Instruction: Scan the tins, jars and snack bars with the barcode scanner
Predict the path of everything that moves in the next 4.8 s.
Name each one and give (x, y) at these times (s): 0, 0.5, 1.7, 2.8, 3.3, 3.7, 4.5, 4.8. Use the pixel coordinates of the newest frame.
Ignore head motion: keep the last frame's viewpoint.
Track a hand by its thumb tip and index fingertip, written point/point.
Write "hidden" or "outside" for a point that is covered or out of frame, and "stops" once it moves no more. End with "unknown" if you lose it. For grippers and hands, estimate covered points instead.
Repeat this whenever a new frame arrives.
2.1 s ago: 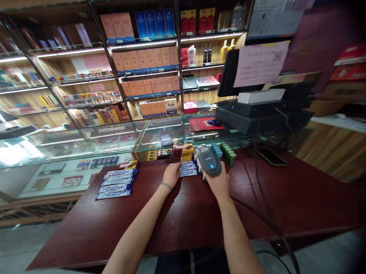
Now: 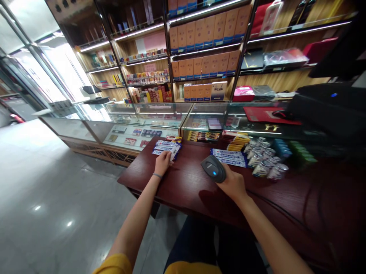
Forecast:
dark grey barcode scanner: (213, 169) (208, 176) (260, 159) (243, 162) (217, 170) (216, 170) (229, 166) (232, 165)
blue and white snack bar: (172, 155) (177, 156) (231, 155) hidden hidden hidden hidden hidden
blue and white snack bar: hidden hidden (167, 154) (167, 154) (167, 154) (167, 154) (199, 141) (202, 147)
left hand: (171, 153)/(172, 154) (177, 160)/(179, 153) (222, 159)/(228, 155) (185, 156)/(188, 148) (163, 157)/(164, 150) (166, 157)/(165, 155) (196, 144)/(198, 145) (199, 148)/(203, 150)
right hand: (217, 175)/(217, 166) (216, 180)/(213, 174) (254, 164)/(266, 158) (240, 165)/(248, 161) (221, 175)/(222, 167) (222, 176)/(221, 167) (232, 172)/(233, 163) (233, 171)/(237, 162)

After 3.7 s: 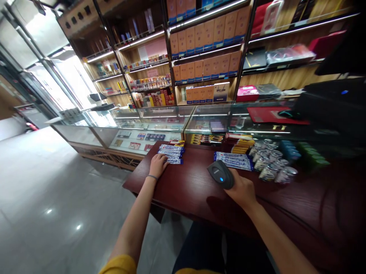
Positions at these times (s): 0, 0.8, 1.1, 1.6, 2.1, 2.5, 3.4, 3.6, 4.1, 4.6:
dark grey barcode scanner: (220, 174) (233, 171) (236, 169) (230, 172) (273, 162) (276, 164) (232, 168) (220, 173) (216, 177) (220, 175)
blue and white snack bar: (171, 161) (202, 146) (205, 152) (204, 153) (235, 152) (243, 155) hidden hidden hidden hidden
blue and white snack bar: hidden hidden hidden hidden hidden hidden (172, 158) (172, 158) (172, 156) (193, 148)
left hand: (169, 162)/(168, 159) (199, 148)/(201, 149) (202, 152)/(206, 154) (202, 152)/(203, 154) (221, 156)/(224, 154) (232, 155)/(235, 154) (171, 157)/(174, 152) (166, 158)/(169, 152) (168, 158)/(170, 156) (192, 151)/(191, 151)
right hand: (226, 180)/(225, 171) (237, 177)/(237, 168) (237, 176)/(241, 167) (234, 178)/(236, 170) (266, 168)/(280, 166) (268, 168)/(283, 167) (235, 173)/(237, 166) (227, 179)/(225, 170) (224, 182)/(220, 173) (226, 181)/(225, 171)

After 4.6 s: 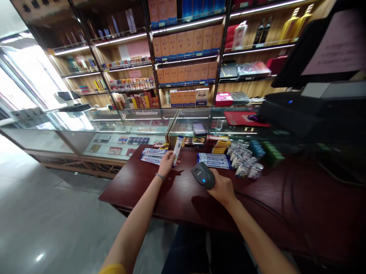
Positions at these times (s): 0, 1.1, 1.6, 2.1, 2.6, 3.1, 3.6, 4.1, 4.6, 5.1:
dark grey barcode scanner: (203, 176) (243, 160) (248, 162) (242, 163) (212, 168) (201, 176) (200, 177) (197, 182) (204, 175) (240, 163)
blue and white snack bar: (177, 151) (209, 157) (219, 157) hidden hidden hidden hidden hidden hidden hidden
blue and white snack bar: hidden (156, 160) (156, 160) (156, 160) (156, 160) (156, 164) (165, 157) (167, 160) (172, 157) (217, 165)
left hand: (176, 154)/(175, 154) (200, 161)/(203, 155) (210, 160)/(214, 158) (192, 157)/(196, 151) (153, 162)/(156, 156) (152, 165)/(153, 161) (162, 160)/(164, 161) (167, 161)/(169, 162) (171, 158)/(172, 155) (207, 168)/(210, 164)
right hand: (208, 181)/(207, 172) (238, 166)/(248, 160) (242, 166)/(253, 162) (237, 167)/(247, 163) (214, 173)/(217, 164) (207, 180)/(206, 171) (206, 180)/(205, 171) (203, 186)/(201, 178) (211, 180)/(210, 171) (235, 168)/(244, 164)

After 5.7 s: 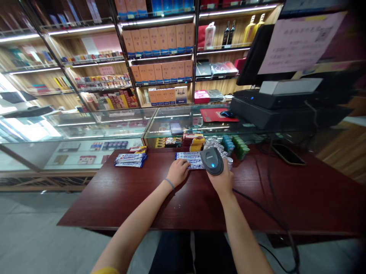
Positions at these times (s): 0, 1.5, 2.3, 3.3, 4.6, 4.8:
dark grey barcode scanner: (212, 161) (178, 176) (180, 176) (209, 159) (191, 166) (181, 172)
blue and white snack bar: (128, 164) (132, 163) (157, 160) (184, 156) hidden hidden
left hand: (189, 169)/(191, 165) (132, 164)/(135, 159) (157, 158)/(160, 157) (176, 162)/(179, 157) (146, 161)/(149, 156) (133, 164)/(136, 158)
right hand: (208, 165)/(216, 161) (184, 178)/(183, 171) (187, 180)/(185, 171) (207, 165)/(214, 160) (193, 169)/(197, 163) (186, 175)/(186, 167)

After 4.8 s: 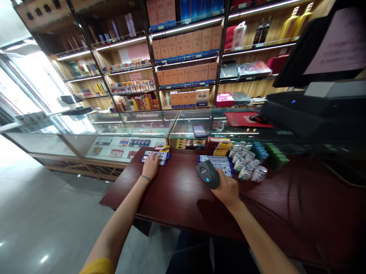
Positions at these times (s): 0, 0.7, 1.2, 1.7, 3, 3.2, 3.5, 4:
dark grey barcode scanner: (208, 174) (202, 181) (208, 177) (206, 180) (250, 166) (250, 166) (250, 167) (224, 171)
blue and white snack bar: hidden (158, 160) (177, 157) (184, 164) (220, 162) (220, 162) (218, 163) hidden
left hand: (159, 161)/(161, 156) (155, 164)/(160, 160) (176, 159)/(177, 156) (185, 164)/(185, 161) (211, 166)/(216, 164) (211, 166)/(216, 164) (208, 162)/(212, 159) (168, 158)/(170, 152)
right hand: (213, 178)/(213, 171) (209, 183)/(207, 176) (212, 181)/(213, 170) (213, 184)/(211, 175) (246, 172)/(258, 167) (245, 172)/(257, 167) (244, 172)/(257, 166) (225, 174)/(227, 166)

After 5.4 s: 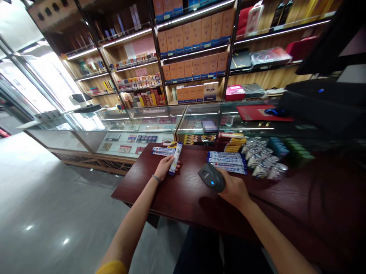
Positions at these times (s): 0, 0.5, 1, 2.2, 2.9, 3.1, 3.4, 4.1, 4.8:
dark grey barcode scanner: (212, 177) (209, 181) (219, 176) (270, 178) (243, 168) (225, 164) (218, 166) (227, 167) (221, 172)
blue and white snack bar: (176, 158) (177, 158) (178, 152) (233, 169) (221, 169) hidden hidden hidden hidden
blue and white snack bar: (162, 153) (162, 153) (162, 153) (162, 153) (162, 153) (162, 153) (162, 153) (170, 147) (192, 148)
left hand: (176, 157)/(176, 157) (177, 158)/(177, 158) (179, 154)/(178, 151) (227, 172)/(230, 167) (193, 154)/(195, 148) (171, 153)/(174, 146) (164, 154)/(166, 147) (166, 151)/(168, 148) (189, 152)/(190, 151)
right hand: (220, 182)/(216, 171) (218, 184)/(214, 175) (225, 181)/(224, 171) (276, 186)/(279, 177) (247, 173)/(248, 165) (232, 168)/(230, 162) (225, 170)/(222, 164) (232, 170)/(230, 164) (228, 177)/(225, 169)

